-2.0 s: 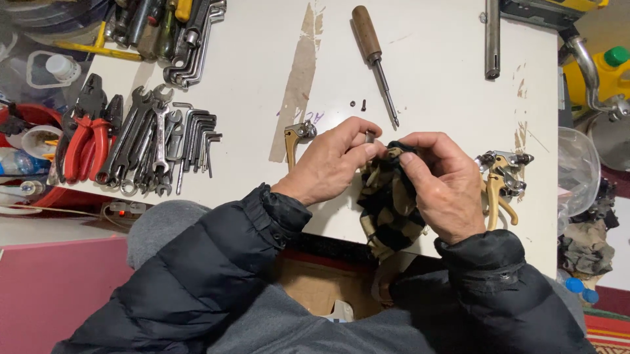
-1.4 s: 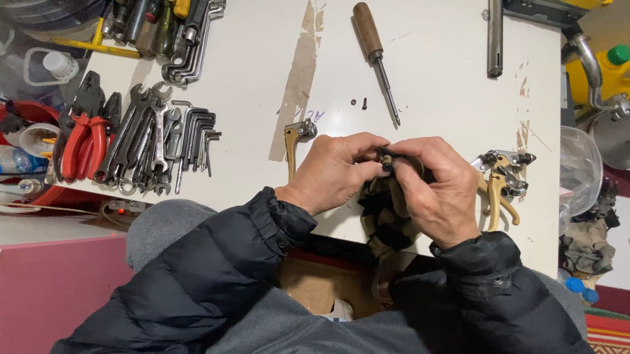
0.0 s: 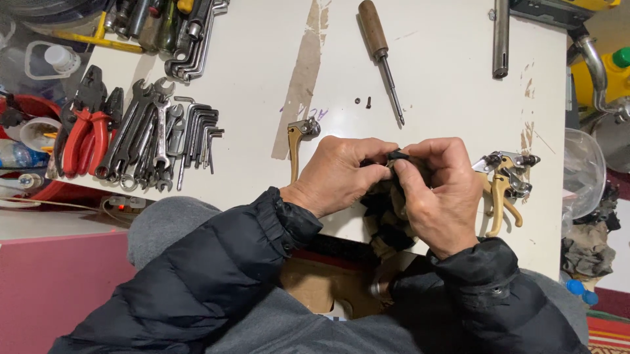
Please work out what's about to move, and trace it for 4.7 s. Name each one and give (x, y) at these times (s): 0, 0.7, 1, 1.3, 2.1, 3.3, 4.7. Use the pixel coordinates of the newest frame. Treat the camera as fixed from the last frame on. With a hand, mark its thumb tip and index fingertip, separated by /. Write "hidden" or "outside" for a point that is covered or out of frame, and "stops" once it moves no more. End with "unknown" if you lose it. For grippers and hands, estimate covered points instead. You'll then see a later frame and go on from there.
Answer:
left hand: (387, 170)/(398, 148) (385, 173)/(397, 155) (384, 172)/(396, 154) (387, 177)/(398, 159) (381, 176)/(388, 159) (381, 177)/(384, 163) (386, 179)/(385, 168)
right hand: (403, 160)/(415, 149) (400, 165)/(415, 158) (400, 166)/(414, 161) (401, 163)/(418, 155) (396, 170)/(407, 166) (394, 174)/(401, 175) (397, 171)/(409, 164)

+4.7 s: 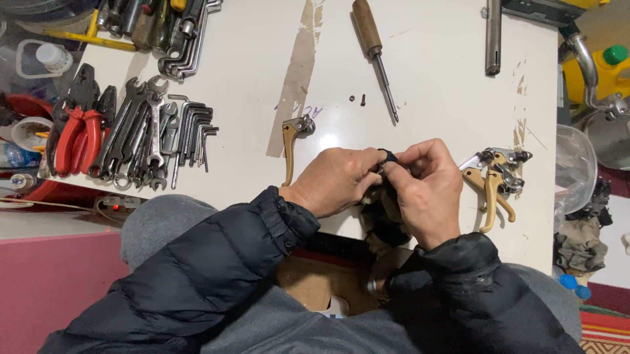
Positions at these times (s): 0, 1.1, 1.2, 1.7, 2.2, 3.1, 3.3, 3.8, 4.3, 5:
left hand: (381, 175)/(380, 164) (381, 156)/(386, 139) (381, 157)/(387, 139) (381, 160)/(388, 143) (386, 164)/(394, 147) (382, 155)/(398, 137) (379, 154)/(398, 136) (373, 144)/(389, 141) (379, 154)/(382, 154) (378, 140)/(384, 144)
right hand: (392, 167)/(404, 159) (399, 161)/(406, 147) (400, 161)/(409, 150) (396, 163)/(402, 154) (401, 158)/(405, 144) (395, 149)/(400, 140) (389, 151)/(395, 139) (400, 153)/(402, 139) (402, 149)/(406, 135) (405, 156)/(407, 149)

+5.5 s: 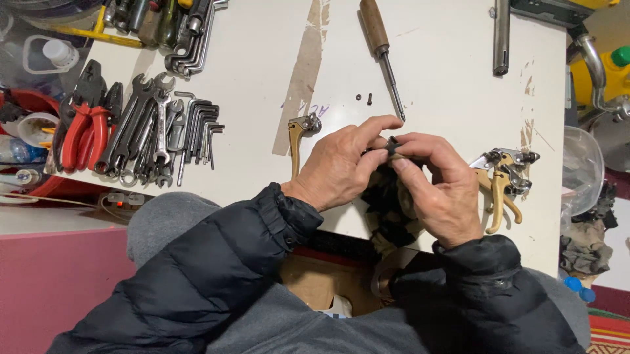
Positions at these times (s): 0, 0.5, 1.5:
left hand: (381, 154)/(398, 122) (381, 153)/(399, 133) (377, 155)/(388, 137)

